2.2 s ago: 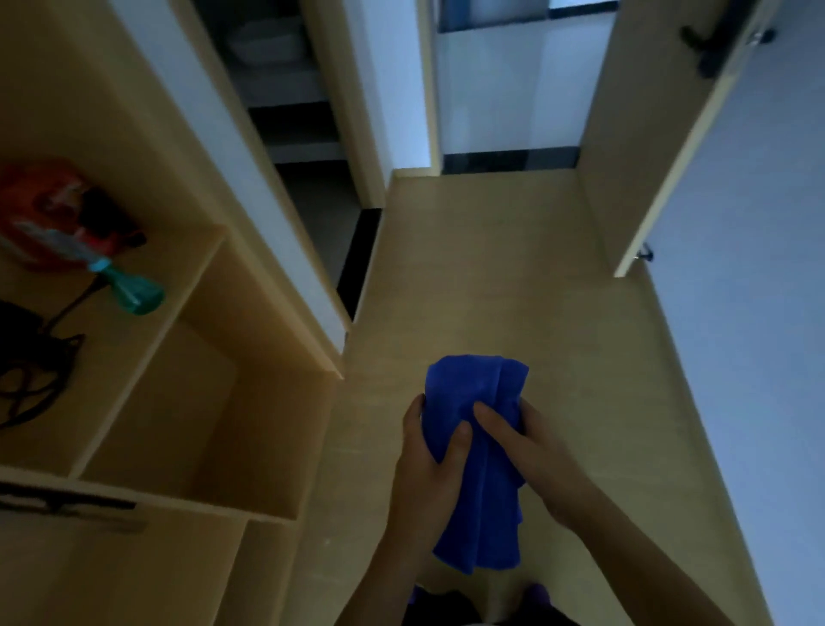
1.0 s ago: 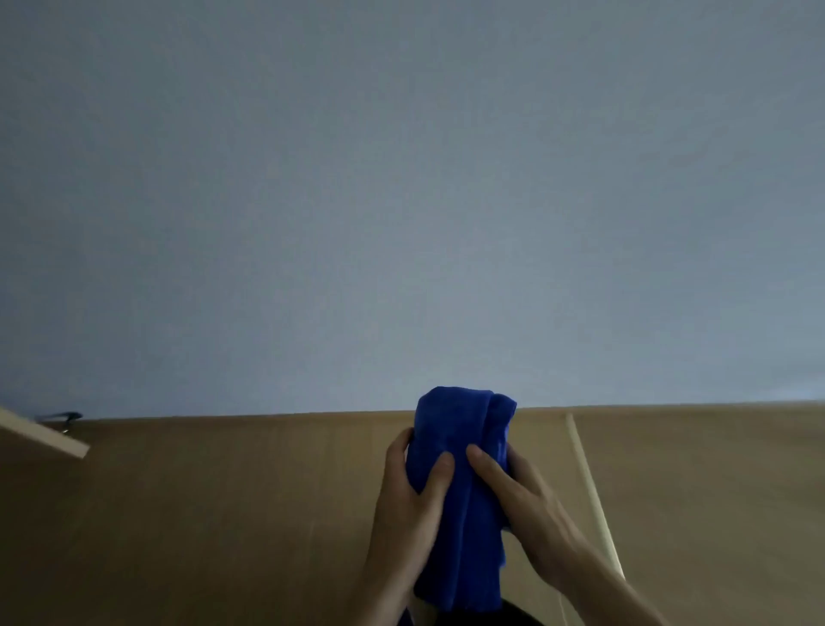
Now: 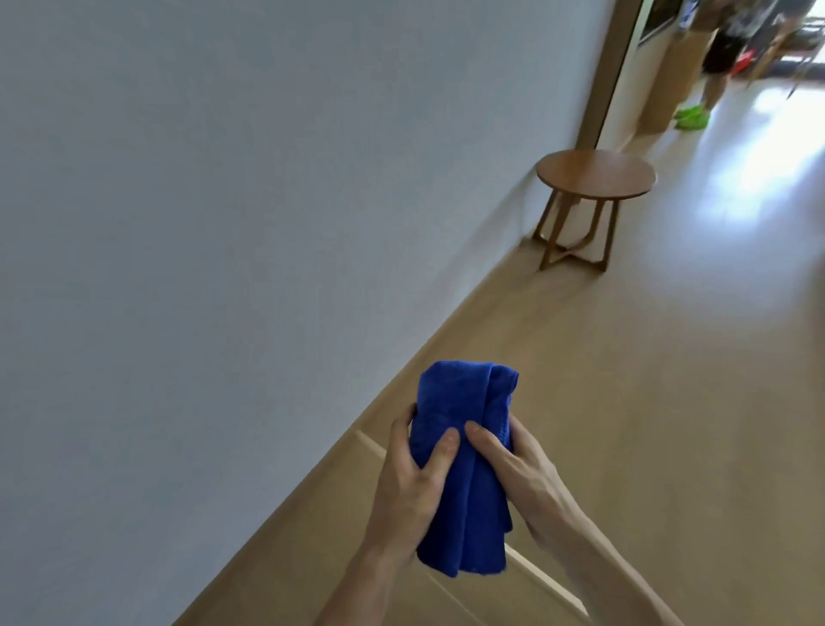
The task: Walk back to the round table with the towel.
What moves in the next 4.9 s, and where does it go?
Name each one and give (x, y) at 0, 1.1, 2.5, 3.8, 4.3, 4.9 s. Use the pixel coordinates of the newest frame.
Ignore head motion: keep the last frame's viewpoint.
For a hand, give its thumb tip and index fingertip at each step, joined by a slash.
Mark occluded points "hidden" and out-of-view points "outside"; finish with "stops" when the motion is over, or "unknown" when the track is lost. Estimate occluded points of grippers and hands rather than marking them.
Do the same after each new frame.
blue towel: (465, 465) (564, 294) (659, 168) (708, 119) (699, 101) (704, 97)
left hand: (456, 425)/(432, 398) (564, 273)/(552, 268) (658, 157)/(647, 159) (705, 112)/(700, 109) (696, 94)/(688, 95) (700, 87)/(685, 92)
right hand: (468, 423)/(462, 417) (578, 268)/(582, 271) (669, 149)/(671, 155) (713, 109)/(711, 116) (703, 92)/(701, 98) (700, 93)/(700, 98)

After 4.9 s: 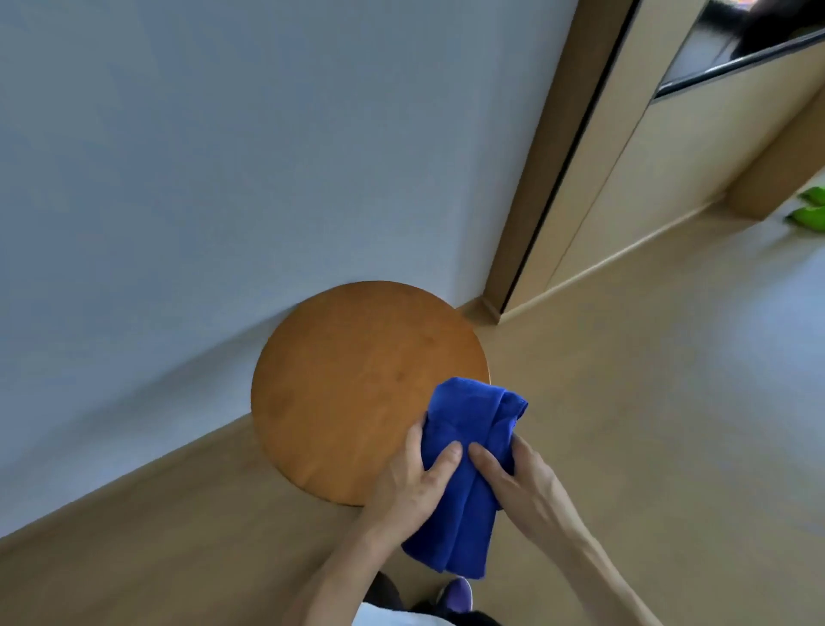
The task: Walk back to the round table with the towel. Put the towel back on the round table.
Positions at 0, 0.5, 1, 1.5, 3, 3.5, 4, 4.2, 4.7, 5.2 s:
blue towel: (465, 475) (402, 418) (375, 392) (389, 372) (380, 377) (379, 377) (372, 373) (373, 376) (378, 371) (378, 371)
left hand: (459, 439)/(443, 409) (388, 386)/(373, 366) (356, 378)/(340, 364) (376, 363)/(354, 363) (355, 371)/(329, 360) (351, 364)/(342, 359) (344, 375)/(315, 370) (358, 391)/(325, 385) (365, 391)/(341, 371) (368, 369)/(342, 358)
right hand: (474, 444)/(480, 452) (404, 390)/(411, 392) (365, 374)/(373, 370) (381, 360)/(387, 356) (391, 362)/(398, 353) (379, 348)/(394, 339) (385, 341)/(391, 338) (383, 368)/(391, 356) (404, 355)/(392, 353) (379, 337)/(384, 333)

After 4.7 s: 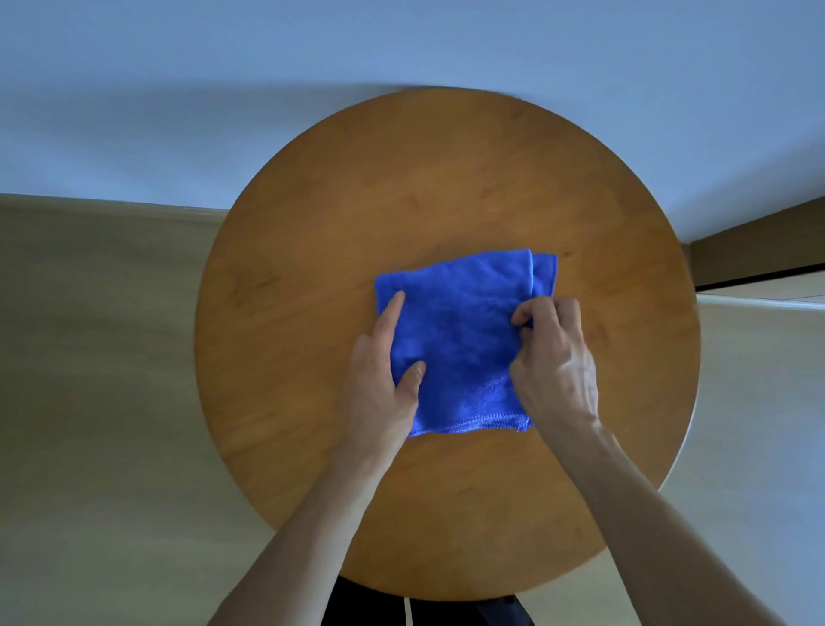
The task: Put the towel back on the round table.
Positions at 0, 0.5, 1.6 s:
left hand: (420, 364)/(398, 295) (451, 327)/(416, 271) (407, 325)/(387, 273)
right hand: (539, 343)/(518, 321) (516, 275)/(531, 268) (511, 319)/(537, 276)

